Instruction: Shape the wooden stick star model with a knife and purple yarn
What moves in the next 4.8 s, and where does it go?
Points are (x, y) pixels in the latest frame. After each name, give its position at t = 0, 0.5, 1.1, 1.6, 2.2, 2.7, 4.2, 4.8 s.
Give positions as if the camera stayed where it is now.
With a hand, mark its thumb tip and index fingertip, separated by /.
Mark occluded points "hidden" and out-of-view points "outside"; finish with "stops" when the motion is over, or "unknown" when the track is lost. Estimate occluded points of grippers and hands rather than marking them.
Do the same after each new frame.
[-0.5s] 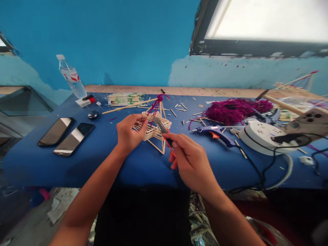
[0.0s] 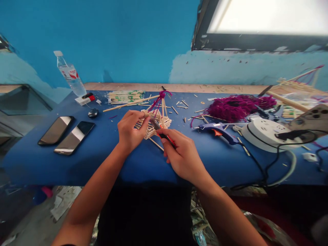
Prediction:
wooden stick star model with purple yarn: (157, 124) (156, 124) (156, 125) (152, 124) (152, 124) (152, 124) (157, 108) (156, 118)
orange utility knife: (165, 135) (164, 137) (165, 138) (202, 127) (189, 131) (188, 132) (190, 134) (190, 134)
left hand: (148, 117)/(149, 118) (147, 115)/(150, 115) (145, 114)/(147, 114) (120, 113)/(118, 110) (103, 111)/(105, 101) (128, 107)/(124, 112) (130, 98)/(143, 99) (162, 112)/(163, 110)
right hand: (162, 139)/(154, 133) (163, 140)/(156, 135) (166, 143)/(158, 139) (198, 134)/(201, 121) (188, 132)/(185, 127) (188, 131)/(186, 129) (215, 153)/(209, 161) (226, 132)/(227, 130)

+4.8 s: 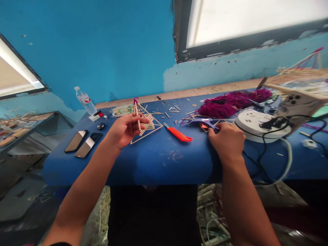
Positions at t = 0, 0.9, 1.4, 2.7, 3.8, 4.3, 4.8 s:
left hand: (140, 118)/(140, 117) (128, 119)/(127, 118) (131, 125)/(132, 123) (137, 141)/(132, 138) (133, 137)/(129, 133) (132, 135)/(131, 129) (133, 135)/(133, 133)
right hand: (210, 129)/(213, 127) (139, 142)/(145, 146) (147, 138)/(149, 142) (142, 137)/(141, 135) (137, 137)/(138, 134) stops

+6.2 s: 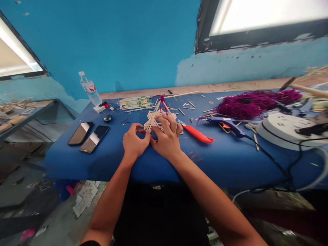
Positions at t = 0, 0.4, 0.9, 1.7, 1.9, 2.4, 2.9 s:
left hand: (147, 133)/(143, 127) (139, 132)/(134, 129) (150, 133)/(144, 128) (149, 134)/(142, 126) (149, 134)/(143, 126) (151, 134)/(141, 125) (141, 140)/(138, 137)
right hand: (150, 133)/(152, 131) (150, 134)/(153, 132) (153, 134)/(151, 131) (173, 141)/(173, 143) (174, 140)/(174, 143) (176, 140)/(175, 143) (205, 87)/(202, 84)

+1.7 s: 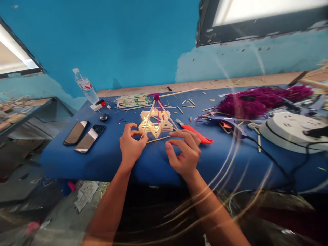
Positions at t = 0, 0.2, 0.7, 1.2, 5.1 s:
wooden stick star model with purple yarn: (156, 122) (157, 121) (157, 120) (160, 120) (173, 99)
left hand: (145, 134)/(137, 127) (145, 134)/(138, 126) (146, 135)/(136, 125) (135, 142)/(131, 139) (155, 181)/(153, 180)
right hand: (168, 143)/(168, 146) (169, 142)/(168, 145) (171, 142)/(170, 145) (202, 86)/(199, 82) (200, 95)/(186, 90)

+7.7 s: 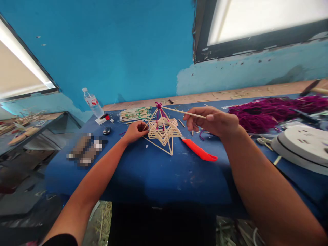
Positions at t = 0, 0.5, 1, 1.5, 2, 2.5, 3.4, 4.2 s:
wooden stick star model with purple yarn: (162, 129) (161, 129) (161, 130) (160, 129) (161, 130) (161, 130) (169, 117) (163, 126)
left hand: (150, 133)/(147, 130) (149, 132)/(145, 127) (148, 132)/(144, 128) (148, 132)/(144, 127) (148, 133)/(145, 127) (147, 133)/(145, 124) (140, 125)/(139, 126) (142, 128)/(140, 122)
right hand: (203, 121)/(185, 121) (203, 121)/(185, 120) (209, 102)/(183, 119) (186, 109)/(186, 115) (194, 113)/(188, 126) (201, 118)/(191, 125) (199, 111)/(190, 114) (196, 116)/(188, 120)

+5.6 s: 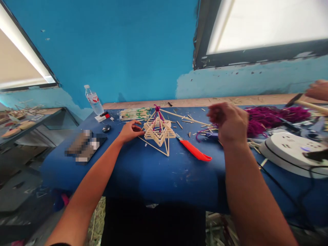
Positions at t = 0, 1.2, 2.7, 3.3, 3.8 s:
wooden stick star model with purple yarn: (158, 130) (159, 134) (155, 133) stops
left hand: (145, 134)/(141, 126) (145, 140)/(143, 136) (154, 139)/(147, 122) (154, 140)/(146, 122) (153, 140)/(146, 120)
right hand: (221, 102)/(213, 109) (139, 162)/(139, 158) (159, 134)/(151, 131) (151, 130)/(147, 123) (149, 130)/(145, 123)

